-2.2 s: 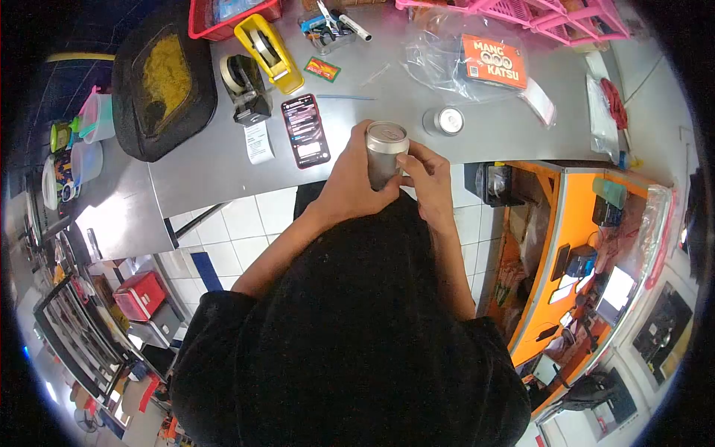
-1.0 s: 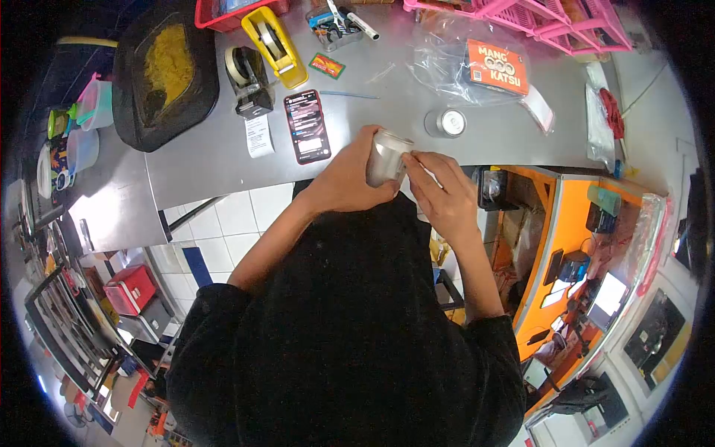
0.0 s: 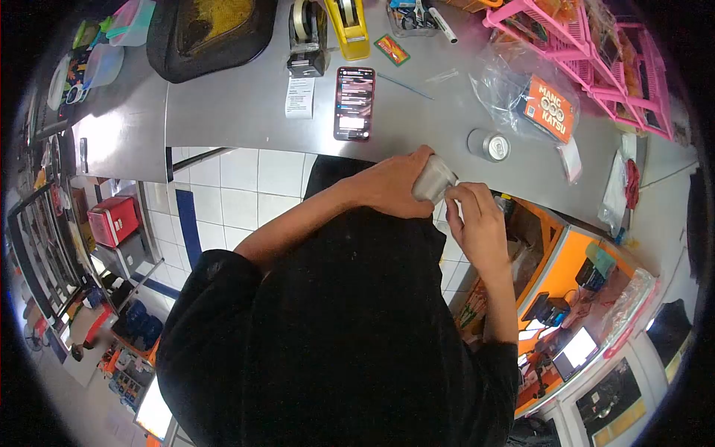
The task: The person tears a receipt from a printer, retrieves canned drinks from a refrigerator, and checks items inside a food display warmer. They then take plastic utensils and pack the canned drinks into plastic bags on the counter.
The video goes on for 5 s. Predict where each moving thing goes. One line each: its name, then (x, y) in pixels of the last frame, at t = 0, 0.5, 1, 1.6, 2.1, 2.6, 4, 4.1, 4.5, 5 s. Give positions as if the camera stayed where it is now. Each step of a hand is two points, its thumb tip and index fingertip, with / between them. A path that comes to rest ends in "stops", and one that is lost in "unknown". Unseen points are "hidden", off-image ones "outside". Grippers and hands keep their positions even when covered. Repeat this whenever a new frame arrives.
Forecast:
clear drink can with silver lid: (435, 180) (435, 181) (436, 183) (438, 183) (436, 185) (435, 182) (432, 144) (436, 135) (451, 141) (449, 137)
left hand: (427, 208)/(430, 158) (431, 210)/(435, 158) (430, 212)/(436, 160) (428, 210)/(432, 159) (429, 212)/(430, 164) (431, 210)/(431, 161) (430, 168)/(425, 119) (433, 158)/(431, 112) (447, 159)/(455, 119) outside
right hand: (452, 203)/(456, 191) (456, 203)/(458, 191) (459, 203)/(463, 194) (459, 204)/(462, 193) (456, 207)/(461, 195) (455, 200)/(460, 191) (476, 192)/(482, 193) (476, 192)/(481, 195) (469, 208)/(473, 212) (494, 111)/(495, 118)

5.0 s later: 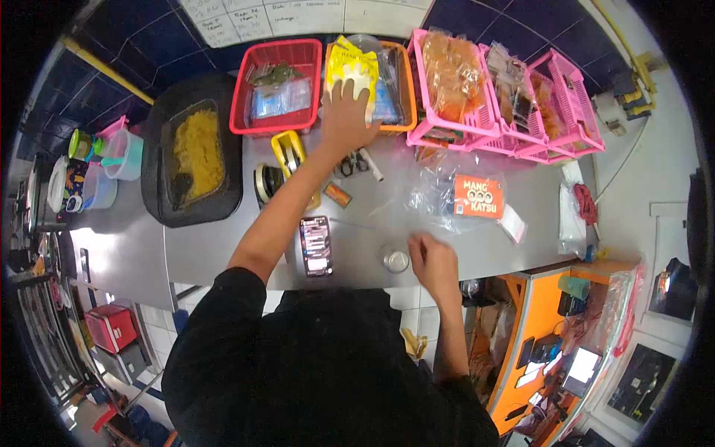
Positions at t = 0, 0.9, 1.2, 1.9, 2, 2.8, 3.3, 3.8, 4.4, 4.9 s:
yellow pack of hand gloves: (350, 69) (281, 81) (276, 91) stops
bluish pack of plastic bags: (384, 103) (387, 70) (392, 70) (394, 64) hidden hidden hidden hidden hidden hidden
bag of black plastic utensils: hidden (353, 78) (353, 78) (366, 65) (366, 64) (378, 68) (386, 69) (387, 67) (374, 75) (385, 66)
left hand: (374, 123)/(364, 96) (280, 98)/(278, 75) (351, 100)/(340, 93) (356, 79)/(358, 72) (359, 98)/(361, 89) (360, 84)/(350, 78) (370, 99)/(359, 67) (365, 86)/(360, 71) (358, 69)/(359, 66) (357, 75)/(353, 67)
right hand: (414, 242)/(417, 245) (390, 96)/(401, 79) (396, 102)/(398, 88) (377, 93)/(395, 82) (381, 93)/(398, 83) (390, 95)/(404, 87) (390, 96)/(403, 89) (393, 96)/(406, 88) (356, 97)/(388, 73) (384, 87)/(401, 75)

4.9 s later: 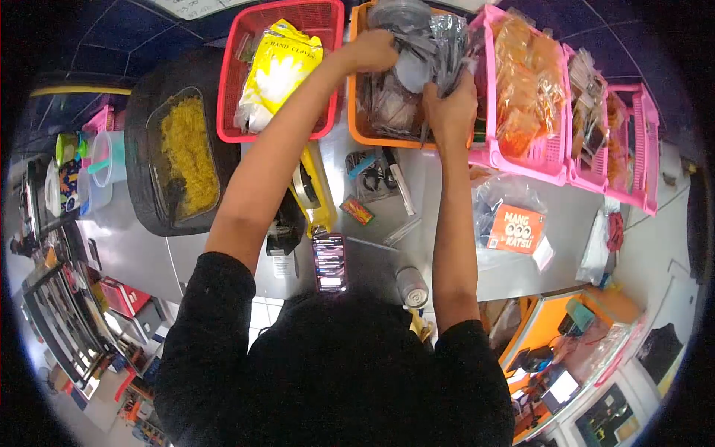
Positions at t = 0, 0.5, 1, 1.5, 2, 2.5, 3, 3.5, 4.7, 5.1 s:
yellow pack of hand gloves: (278, 73) (278, 73) (278, 73) (278, 73) (278, 73) (278, 73) (265, 46) (264, 50) (272, 69) (272, 69)
bag of black plastic utensils: (440, 58) (444, 62) (449, 61) (442, 59) (427, 55) (430, 54) (382, 62) stops
flat pack of clear plastic bags: hidden hidden hidden hidden hidden hidden (286, 81) (280, 72) (390, 72) (382, 99)
left hand: (395, 54)/(388, 39) (413, 62)/(390, 28) (423, 45)/(408, 21) (410, 74)/(373, 54) (422, 68)/(426, 67) (384, 70)/(377, 49) (262, 79)/(248, 63) (270, 86)/(260, 52) (363, 100)/(399, 82) (348, 93)/(381, 76)
right hand: (433, 86)/(460, 70) (441, 93)/(468, 78) (439, 93)/(466, 82) (439, 92)/(475, 80) (434, 90)/(456, 77) (423, 93)/(461, 77) (316, 79)/(316, 65) (309, 70)/(302, 62) (423, 135)/(420, 115) (406, 129)/(398, 112)

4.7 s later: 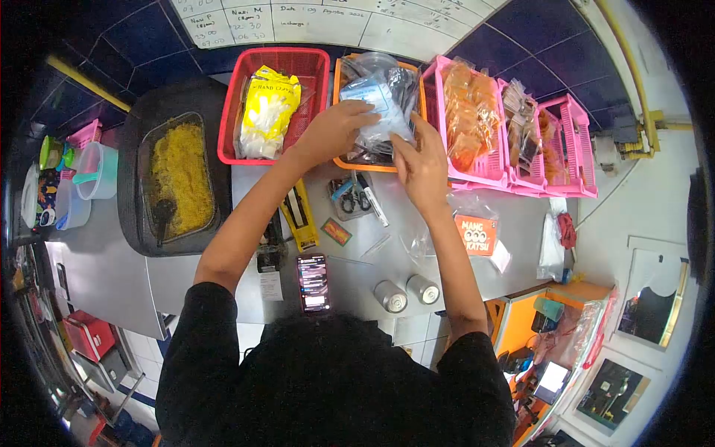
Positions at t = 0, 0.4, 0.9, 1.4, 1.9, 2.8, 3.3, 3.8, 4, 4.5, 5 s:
flat pack of clear plastic bags: (375, 107) (373, 123) (310, 129) (311, 134) (315, 122) (299, 134) stops
long clear plastic bag: hidden hidden hidden hidden (337, 123) (378, 266) (319, 384) (384, 391) (435, 360) (476, 397) (446, 405)
left hand: (349, 130)/(378, 116) (344, 122)/(369, 110) (289, 141)/(304, 117) (311, 143)/(316, 127) (302, 130)/(307, 121) (312, 272)/(316, 248) (232, 382)/(226, 340) (262, 374)/(275, 359) (352, 363)/(362, 350) (419, 351)/(444, 341) (413, 389)/(421, 386)
right hand: (398, 152)/(396, 136) (388, 146)/(383, 133) (325, 138)/(323, 128) (319, 137)/(317, 129) (348, 110)/(351, 101) unknown

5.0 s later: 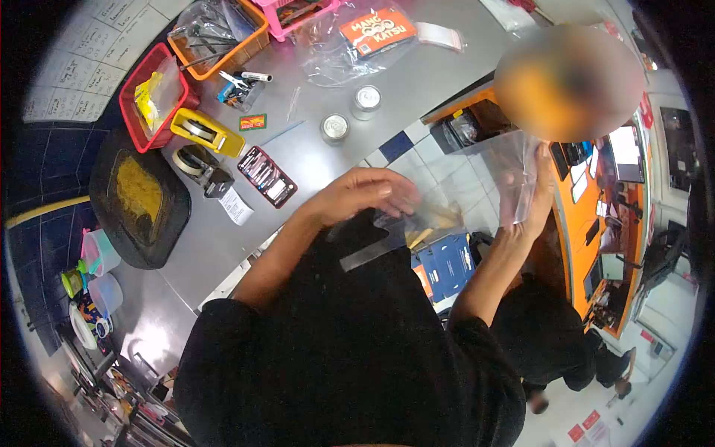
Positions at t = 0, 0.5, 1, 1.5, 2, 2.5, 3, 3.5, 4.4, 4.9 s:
long clear plastic bag: (464, 190) (440, 186) (412, 194) (365, 203) (363, 212) (359, 216) (360, 200) (382, 209) (383, 207) (385, 214)
left hand: (387, 189)/(409, 185) (357, 180)/(373, 183) (357, 186)/(363, 195) (391, 192)/(389, 203) (389, 195)/(378, 209) (380, 192)/(369, 206) (369, 196)/(366, 178) (377, 196)/(367, 197) (385, 210)/(378, 207) (368, 201)/(358, 203)
right hand: (546, 149)/(535, 139) (536, 170)/(525, 161) (482, 186)/(478, 182) (398, 198)/(392, 196) (383, 213)/(382, 200) (378, 212)/(376, 200) (375, 204)/(373, 199) (389, 200)/(387, 204) (391, 196)/(391, 202) (401, 208)/(409, 212)

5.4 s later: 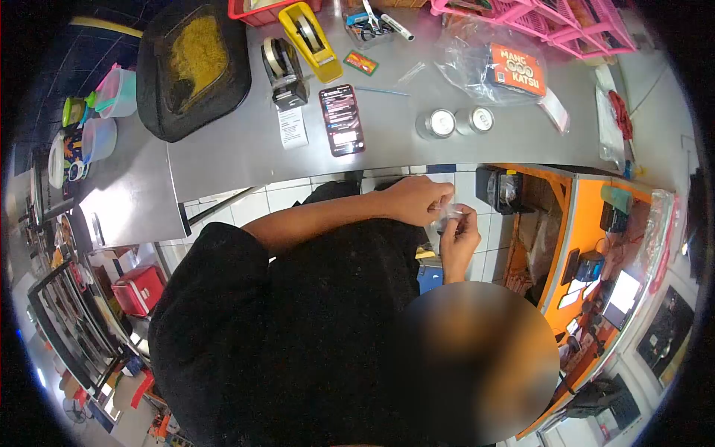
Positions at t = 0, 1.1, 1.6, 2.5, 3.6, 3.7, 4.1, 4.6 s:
long clear plastic bag: (447, 218) (215, 314) (169, 329) (136, 334) (134, 348) (134, 347) stops
left hand: (436, 212)/(442, 200) (209, 323)/(211, 324) (167, 333)/(168, 332) (138, 337)/(139, 337) (137, 351)/(136, 350) (136, 350)/(136, 348) stops
right hand: (451, 218)/(456, 210) (215, 305)/(215, 301) (167, 326)/(167, 321) (134, 332)/(134, 329) (107, 369)/(107, 372) stops

